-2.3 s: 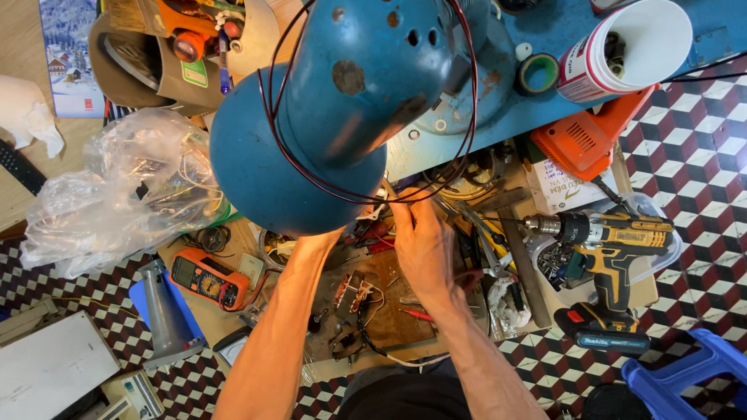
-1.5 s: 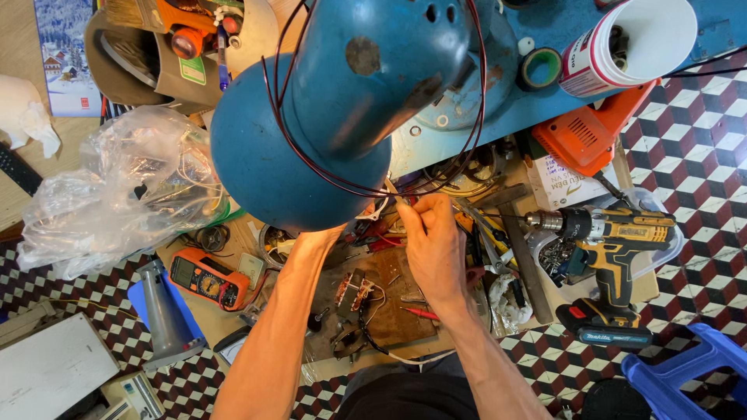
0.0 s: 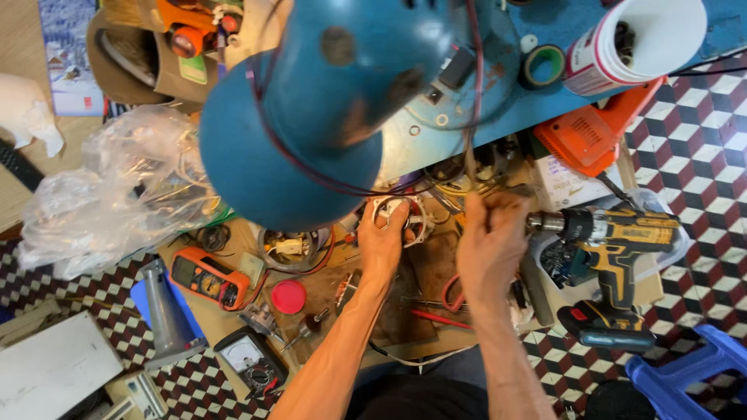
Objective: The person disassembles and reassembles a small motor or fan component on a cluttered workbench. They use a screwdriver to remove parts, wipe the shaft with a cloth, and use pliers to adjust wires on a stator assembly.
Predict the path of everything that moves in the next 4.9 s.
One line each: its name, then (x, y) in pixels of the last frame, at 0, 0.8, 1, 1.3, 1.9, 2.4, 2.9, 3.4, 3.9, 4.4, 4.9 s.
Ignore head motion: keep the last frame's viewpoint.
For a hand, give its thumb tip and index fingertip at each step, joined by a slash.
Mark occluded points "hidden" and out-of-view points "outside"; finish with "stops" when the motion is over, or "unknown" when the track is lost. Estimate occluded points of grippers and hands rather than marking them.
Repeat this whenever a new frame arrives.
round silver motor end cover: (397, 218) (404, 222) (403, 217) (408, 215) (407, 210) (411, 205) (407, 206) (408, 208) (403, 209) stops
flat metal file: (470, 170) (420, 200) (419, 196) (425, 196) (411, 200) (429, 190) (423, 187) (417, 194) (426, 191) stops
left hand: (399, 202)/(385, 192) (374, 203)/(393, 194) (377, 191)/(403, 192) (382, 186)/(410, 188) (376, 186)/(406, 185) (380, 186)/(402, 185) (378, 186)/(397, 187) (376, 189)/(396, 189) (380, 187)/(397, 191) (382, 191)/(400, 198) (378, 195)/(390, 197)
right hand: (463, 200)/(481, 207) (437, 232)/(442, 215) (429, 223)/(434, 209) (434, 223)/(433, 200) (431, 236)/(427, 203) (430, 220)/(427, 190) (431, 218)/(426, 191) (427, 221)/(425, 194) (440, 220)/(430, 190) stops

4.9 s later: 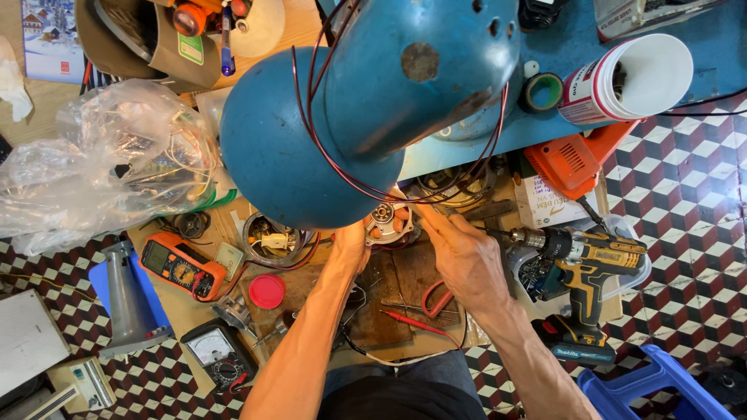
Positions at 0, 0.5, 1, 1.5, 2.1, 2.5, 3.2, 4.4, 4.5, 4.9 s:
left hand: (361, 194)/(373, 197) (360, 193)/(376, 197) (357, 187)/(376, 193) (357, 188)/(383, 186) (356, 191)/(388, 184) (354, 191)/(389, 188) (355, 187)/(381, 191) (356, 189)/(380, 191) (358, 190)/(384, 191) (357, 192)/(388, 190)
right hand: (424, 225)/(417, 198) (421, 230)/(412, 200) (415, 229)/(410, 196) (413, 230)/(413, 198) (409, 233)/(411, 198) (410, 230)/(412, 197) (420, 232)/(414, 199) (420, 236)/(412, 201) (419, 236)/(413, 202) (411, 230)/(410, 199)

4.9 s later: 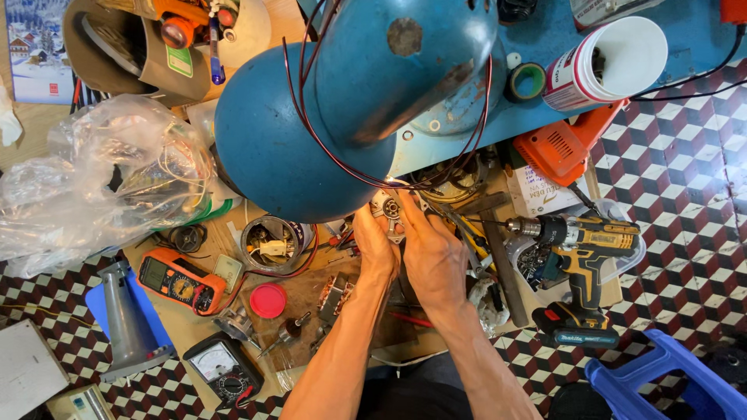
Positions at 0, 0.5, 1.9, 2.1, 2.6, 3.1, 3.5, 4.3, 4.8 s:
round silver motor end cover: (391, 209) (391, 206) (391, 210) (388, 210) (384, 210) (381, 216) (368, 215) (380, 209) (361, 224)
flat metal file: (397, 196) (393, 203) (392, 194) (392, 192) (403, 192) (406, 195) (399, 194) (405, 187) (424, 221)
left hand: (356, 192)/(385, 190) (367, 197)/(384, 185) (356, 193)/(384, 191) (353, 190)/(381, 190) (352, 189)/(370, 192) (354, 189)/(368, 195) (349, 194)/(355, 195) (355, 181)/(366, 180) (321, 208)/(356, 193)
right hand: (409, 225)/(407, 194) (401, 230)/(404, 200) (405, 228)/(409, 198) (412, 227)/(411, 198) (415, 219)/(409, 193) (429, 223)/(419, 193) (435, 220)/(419, 191) (425, 212)/(422, 181) (424, 255)/(417, 258)

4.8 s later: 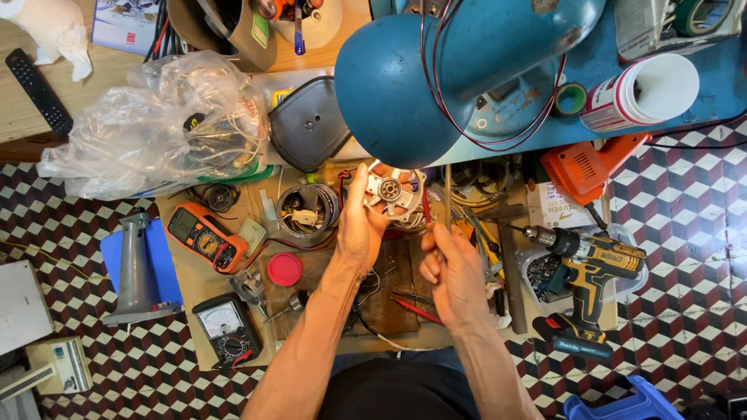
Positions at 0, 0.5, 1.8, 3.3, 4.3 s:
round silver motor end cover: (391, 191) (382, 196) (398, 186) (401, 191) (409, 194)
flat metal file: (448, 198) (439, 183) (437, 171) (428, 176) (428, 177)
left hand: (359, 170)/(390, 163) (354, 204)/(357, 183) (399, 159)/(397, 153) (398, 163)/(395, 163) (402, 167)/(401, 167)
right hand: (445, 228)/(436, 232) (416, 211)/(416, 206) (442, 191)/(440, 170) (427, 202)/(436, 171) (424, 208)/(434, 179)

